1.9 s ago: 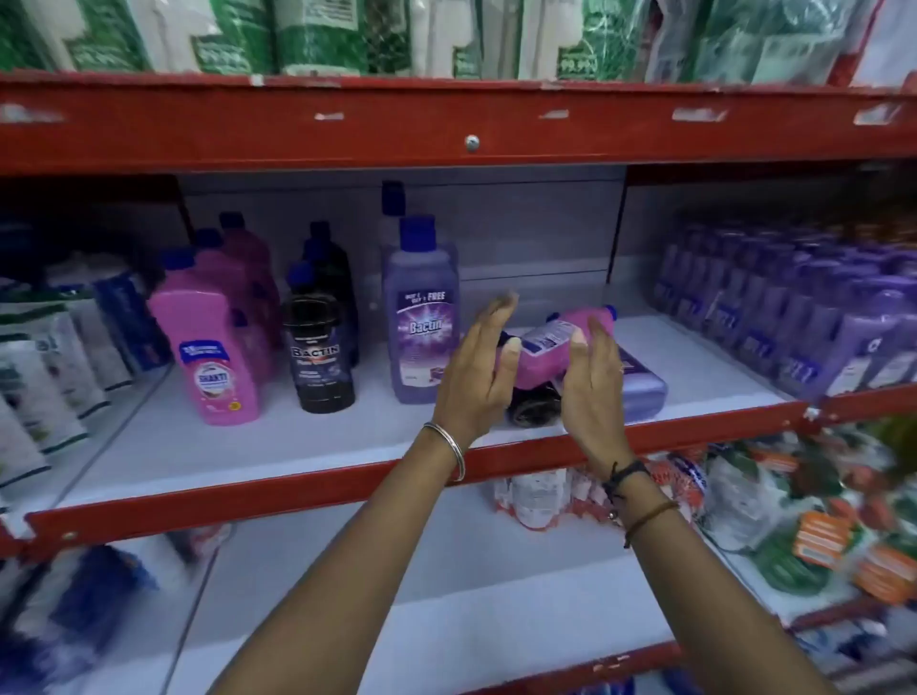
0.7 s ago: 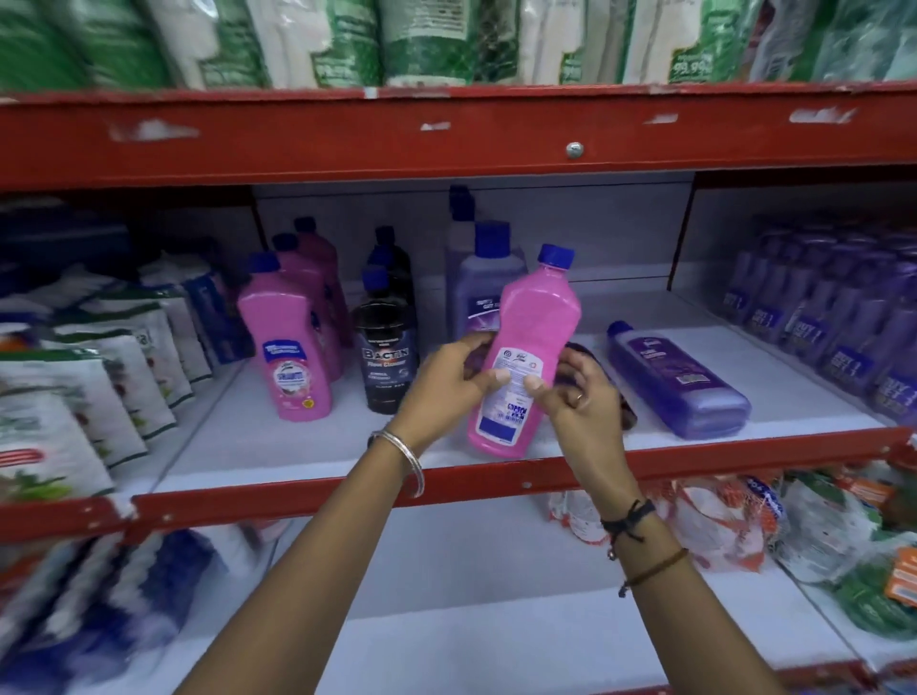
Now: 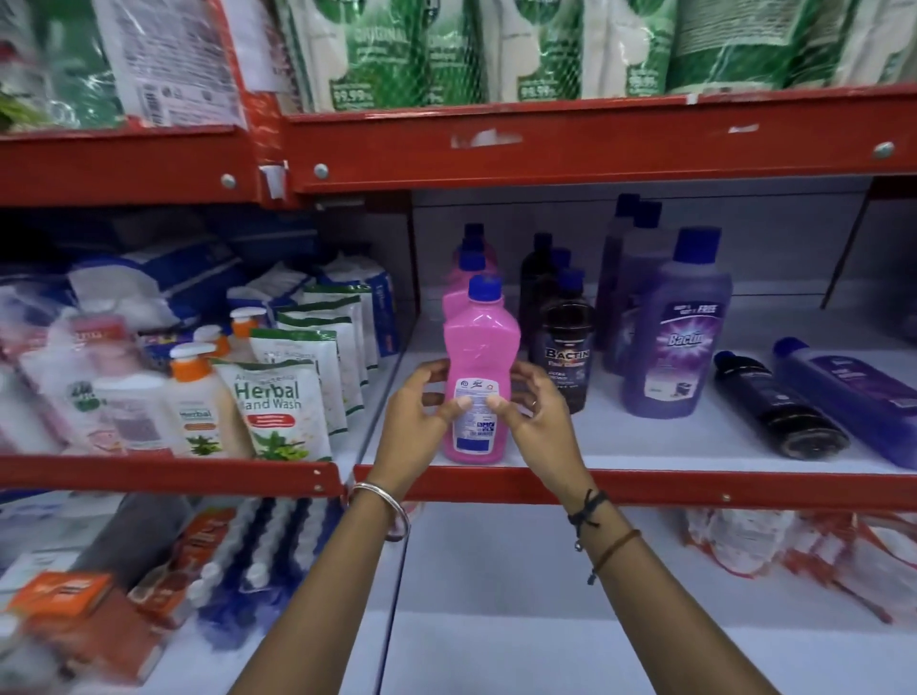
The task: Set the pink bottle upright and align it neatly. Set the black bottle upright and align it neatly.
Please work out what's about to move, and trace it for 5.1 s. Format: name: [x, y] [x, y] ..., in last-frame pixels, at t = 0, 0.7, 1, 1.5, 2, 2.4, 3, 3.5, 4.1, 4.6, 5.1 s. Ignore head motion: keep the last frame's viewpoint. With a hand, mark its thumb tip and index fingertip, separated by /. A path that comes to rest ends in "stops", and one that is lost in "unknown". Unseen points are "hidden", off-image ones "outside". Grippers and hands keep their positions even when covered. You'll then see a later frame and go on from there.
black bottle with blue cap: [778, 406] [778, 406] [778, 406] [778, 406] [778, 406] [778, 402] [804, 371] [649, 367] [584, 379] [590, 380] [581, 378]
left hand: [471, 392]/[458, 362] [480, 409]/[452, 365] [468, 402]/[447, 363] [470, 388]/[457, 360] [740, 387]/[735, 363] [772, 386]/[732, 380] [802, 401]/[771, 350] [630, 416]/[625, 357] [546, 415]/[560, 384] [599, 416]/[559, 362] [564, 421]/[551, 369]
right hand: [487, 394]/[501, 361] [508, 396]/[494, 388] [499, 397]/[501, 376] [546, 396]/[543, 375] [804, 383]/[791, 373] [798, 395]/[803, 404] [804, 400]/[815, 370] [647, 409]/[669, 366] [595, 412]/[617, 388] [603, 412]/[599, 383] [605, 401]/[598, 387]

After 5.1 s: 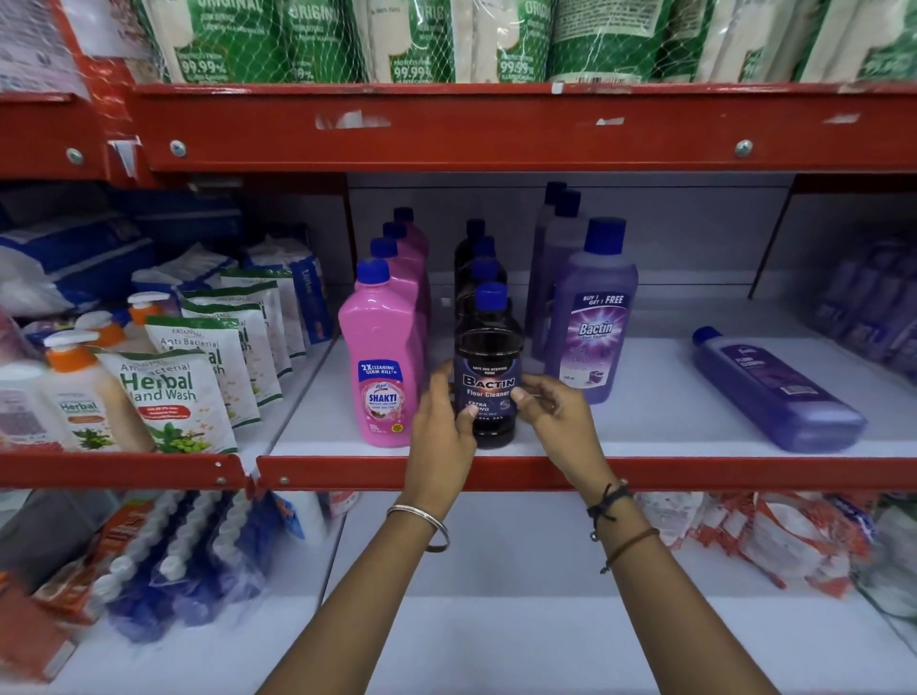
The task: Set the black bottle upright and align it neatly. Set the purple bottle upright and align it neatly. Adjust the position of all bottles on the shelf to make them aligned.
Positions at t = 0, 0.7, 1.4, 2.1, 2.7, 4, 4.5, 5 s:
black bottle with blue cap: [489, 368] [492, 368] [492, 368] [492, 368] [492, 368] [492, 368] [492, 368] [482, 389]
large purple bottle with blue cap: [778, 390] [766, 388] [762, 372] [634, 353] [616, 354] [633, 358] [630, 368] [630, 368]
left hand: [471, 411]/[459, 359] [754, 393]/[727, 375] [784, 394]/[730, 359] [631, 381]/[602, 340] [595, 393]/[590, 372] [620, 394]/[592, 342] [542, 407]/[521, 357] [453, 398]/[448, 351]
right hand: [512, 391]/[506, 377] [807, 376]/[809, 362] [804, 376]/[792, 373] [663, 396]/[672, 356] [644, 394]/[646, 384] [704, 378]/[661, 368] [733, 417]/[692, 381] [538, 383]/[506, 369]

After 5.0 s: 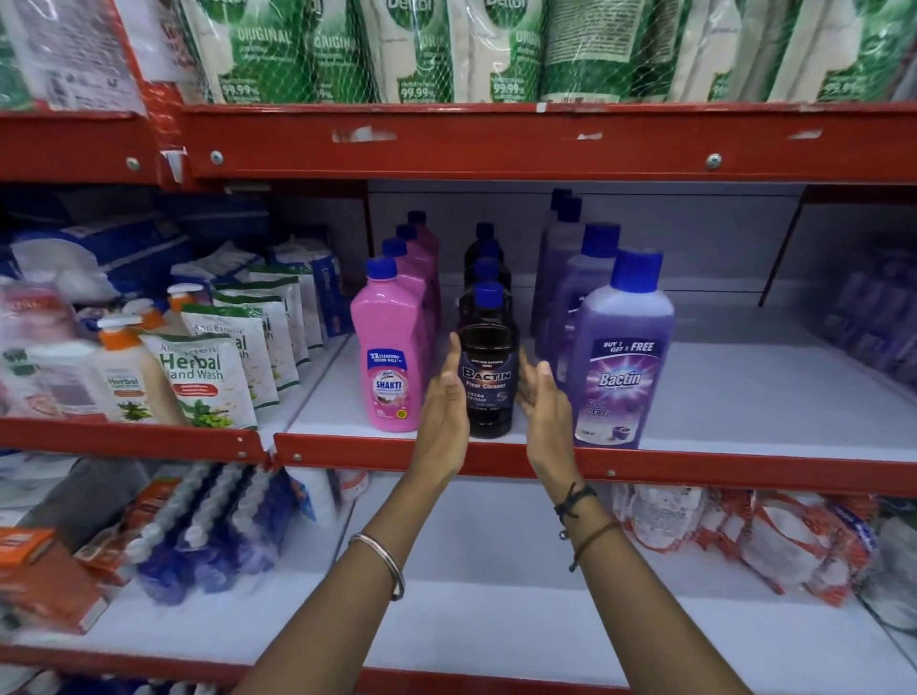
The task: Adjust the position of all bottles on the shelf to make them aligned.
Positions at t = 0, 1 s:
left hand: [460, 366]/[457, 327] [335, 341]/[359, 304]
right hand: [539, 358]/[509, 345] [419, 358]/[424, 332]

